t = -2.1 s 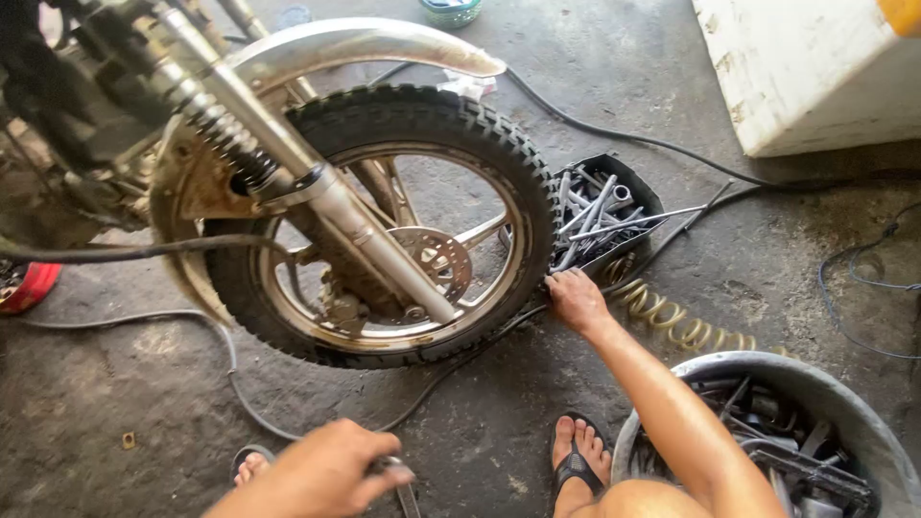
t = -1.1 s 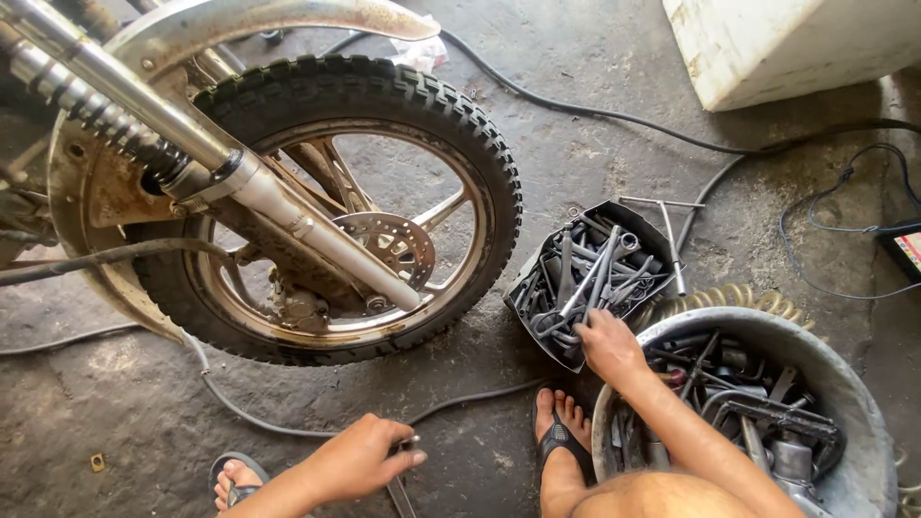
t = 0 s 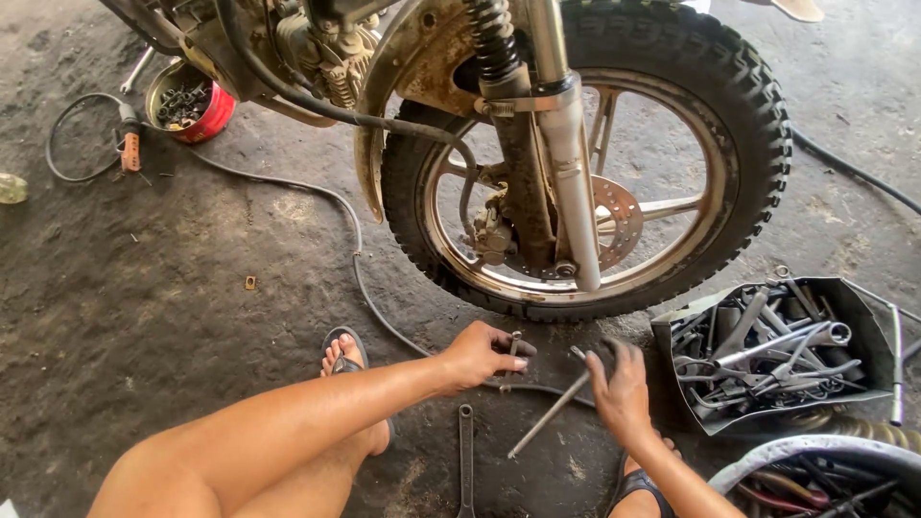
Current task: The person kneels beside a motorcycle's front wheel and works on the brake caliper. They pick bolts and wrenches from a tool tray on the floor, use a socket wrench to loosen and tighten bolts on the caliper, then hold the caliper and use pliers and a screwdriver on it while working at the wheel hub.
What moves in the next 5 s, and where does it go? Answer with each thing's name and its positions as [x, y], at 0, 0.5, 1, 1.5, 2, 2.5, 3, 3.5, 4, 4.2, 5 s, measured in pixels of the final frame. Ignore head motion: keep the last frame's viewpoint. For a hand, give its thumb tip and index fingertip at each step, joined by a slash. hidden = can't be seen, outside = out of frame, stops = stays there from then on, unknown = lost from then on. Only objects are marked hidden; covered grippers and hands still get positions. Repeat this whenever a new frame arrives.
small ring wrench: [581, 355] [549, 333] [611, 345] [558, 362] [519, 322] [495, 282] [496, 281] [498, 275] [504, 247] [506, 234] [517, 180]
silver bolt: [514, 345] [518, 328] [477, 274] [472, 276] [468, 277] [463, 278] [465, 276] hidden hidden hidden hidden
left hand: [523, 365]/[530, 356] [518, 336]/[524, 310] [483, 283]/[484, 268] [479, 284]/[469, 275] [482, 268]/[482, 251] [473, 282]/[477, 261] [475, 282]/[481, 265] [482, 275]/[480, 266] [497, 263]/[483, 265] [481, 266]/[472, 252] [492, 269]/[494, 268]
right hand: [590, 355]/[610, 337] [549, 363]/[547, 340] [596, 352]/[596, 345] [548, 380]/[552, 377] [514, 332]/[523, 338] [490, 292]/[491, 286] [488, 286]/[486, 274] [492, 290]/[491, 283] [529, 302]/[531, 290] [531, 287]/[528, 281] [478, 222]/[483, 216]

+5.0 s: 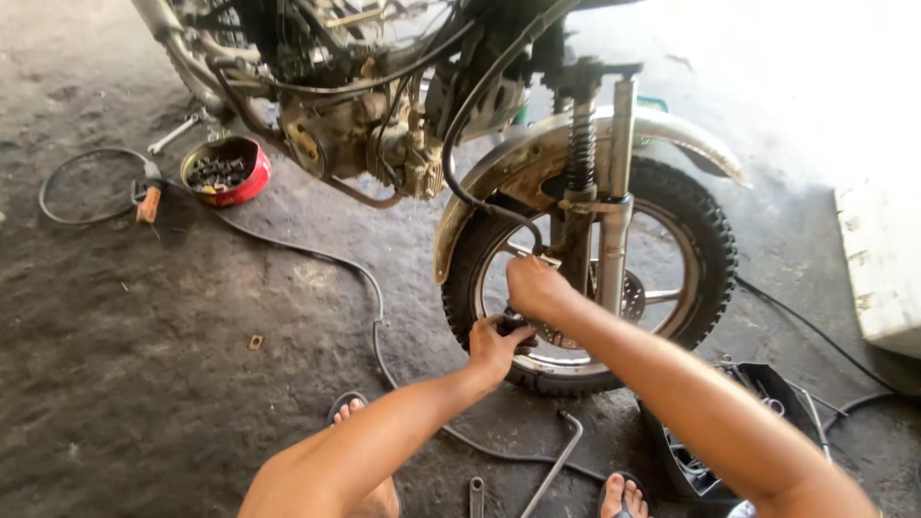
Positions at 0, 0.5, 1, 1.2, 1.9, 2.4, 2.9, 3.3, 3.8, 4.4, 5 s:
small ring wrench: [550, 262] [523, 347] [557, 326] [557, 324] [558, 316] [537, 339] [503, 340] [546, 342] [525, 356] [513, 438] [513, 438]
left hand: [531, 327]/[528, 328] [488, 451]/[475, 428] [531, 330]/[519, 307] [526, 358]/[516, 341] [531, 346]/[518, 311] [491, 364]/[480, 347] [473, 453]/[467, 432] [512, 326]/[505, 325] [528, 323]/[512, 336] [523, 319]/[522, 332] [519, 315]/[527, 344]
right hand: [516, 291]/[519, 287] [502, 374]/[502, 375] [573, 337]/[555, 332] [504, 300]/[506, 298] [552, 325]/[543, 317] [542, 372]/[544, 360] [459, 356]/[466, 353] [550, 384]/[557, 368] [544, 392]/[538, 390] [499, 376]/[500, 379] [528, 321]/[515, 327]

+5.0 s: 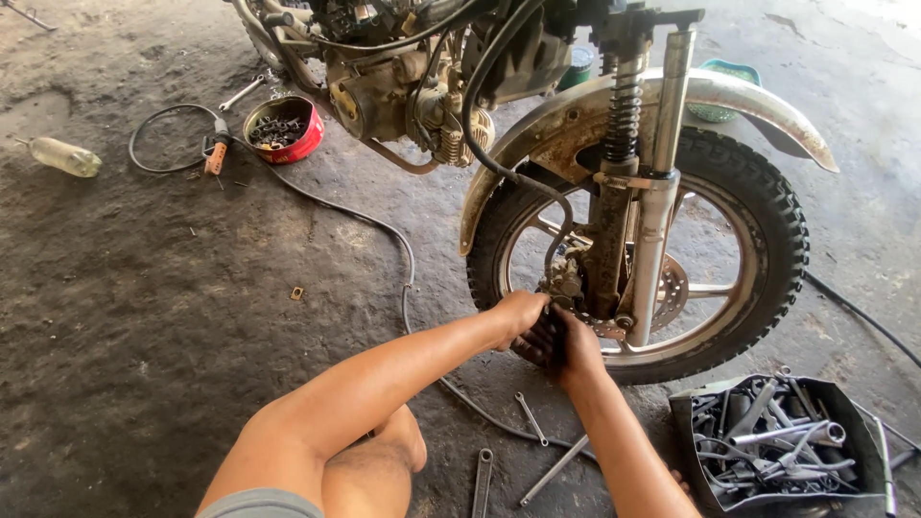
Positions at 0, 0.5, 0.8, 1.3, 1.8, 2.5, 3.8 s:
dull steel bolt: hidden hidden hidden hidden hidden [535, 310] [520, 353]
left hand: [549, 295]/[554, 326] [530, 276]/[521, 316] [515, 271]/[517, 308] [517, 272]/[504, 310] [519, 277]/[505, 312] [521, 275]/[514, 310] [511, 307]/[500, 313]
right hand: [557, 302]/[543, 308] [559, 297]/[547, 312] [547, 303]/[548, 314] [555, 304]/[551, 318] [556, 305]/[545, 313] [548, 302]/[546, 311] [506, 358]/[512, 365]

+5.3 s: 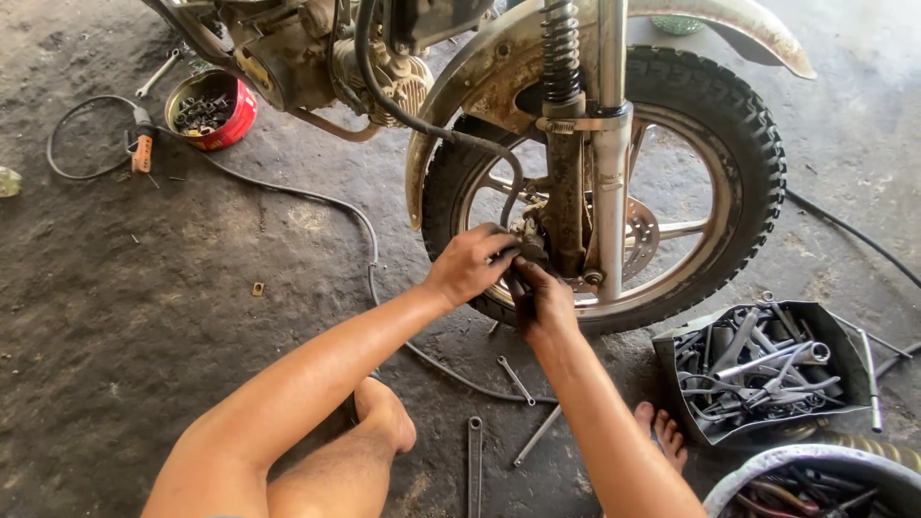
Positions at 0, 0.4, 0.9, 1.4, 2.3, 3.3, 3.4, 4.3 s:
small ring wrench: [515, 380] [515, 380] [515, 380] [515, 380] [509, 302] [501, 272] [501, 272] [521, 254]
left hand: [514, 255]/[515, 239] [501, 267]/[500, 253] [505, 267]/[501, 247] [511, 261]/[501, 238] [516, 276]/[504, 247] [511, 261]/[504, 255] [513, 262]/[504, 255] [511, 253]/[499, 250]
right hand: [525, 262]/[525, 258] [521, 263]/[519, 258] [519, 256]/[512, 258] [519, 254]/[507, 256] [497, 305]/[498, 298] [506, 264]/[504, 251] [510, 262]/[504, 249] [528, 260]/[533, 254]

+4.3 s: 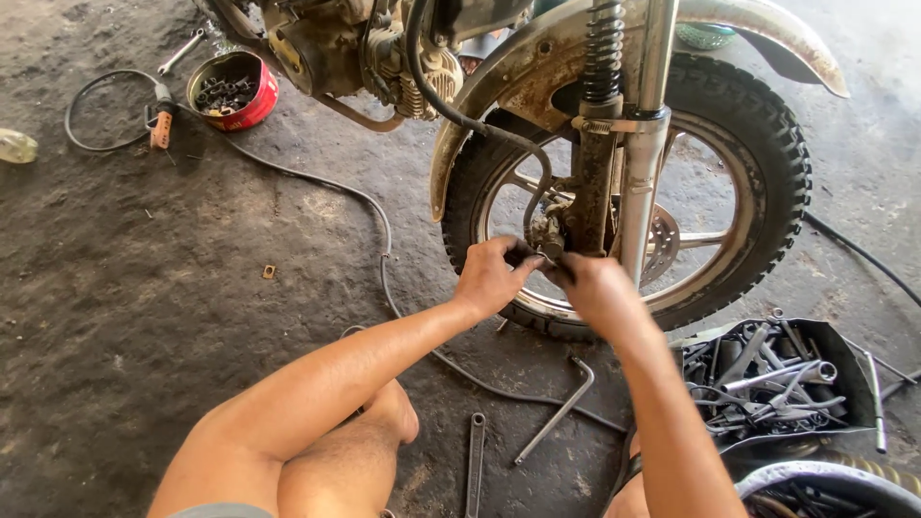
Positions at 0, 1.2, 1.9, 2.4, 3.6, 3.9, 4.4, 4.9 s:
small ring wrench: [553, 260] [584, 268] [564, 280] [525, 279] [525, 295] [574, 271] [538, 288] [538, 240]
left hand: [540, 259]/[527, 256] [553, 276]/[545, 265] [516, 269]/[510, 250] [511, 349]/[499, 333] [479, 282]/[465, 259] [553, 282]/[547, 256] [504, 354]/[497, 344] [522, 302]/[518, 283]
right hand: [555, 268]/[560, 262] [598, 255]/[588, 241] [565, 310]/[553, 300] [484, 283]/[487, 278] [526, 309]/[527, 299] [585, 288]/[579, 273] [515, 310]/[524, 306] [501, 261]/[507, 241]

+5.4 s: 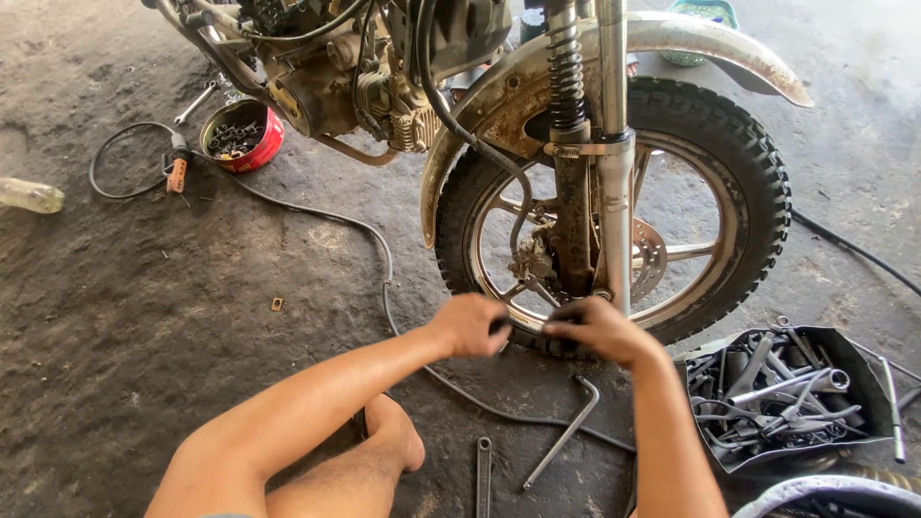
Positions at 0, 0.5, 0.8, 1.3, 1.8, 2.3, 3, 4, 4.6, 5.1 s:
small ring wrench: [547, 296] [504, 272] [520, 299] [537, 257] [544, 295] [497, 301] [563, 269] [525, 413] stops
left hand: [508, 331]/[491, 332] [500, 279]/[506, 281] [469, 295]/[464, 309] [515, 271]/[528, 282] [497, 312]/[490, 306] [500, 387]/[500, 381] [524, 262]/[520, 280] [537, 268]/[538, 283] [536, 269]/[536, 287] [534, 264]/[546, 283]
right hand: [547, 331]/[547, 325] [479, 287]/[482, 264] [494, 321]/[501, 315] [530, 268]/[520, 255] [544, 329]/[545, 321] [451, 323]/[460, 312] [584, 272]/[577, 263] [470, 385]/[475, 364] [488, 353]/[496, 340] [482, 350]/[494, 329]

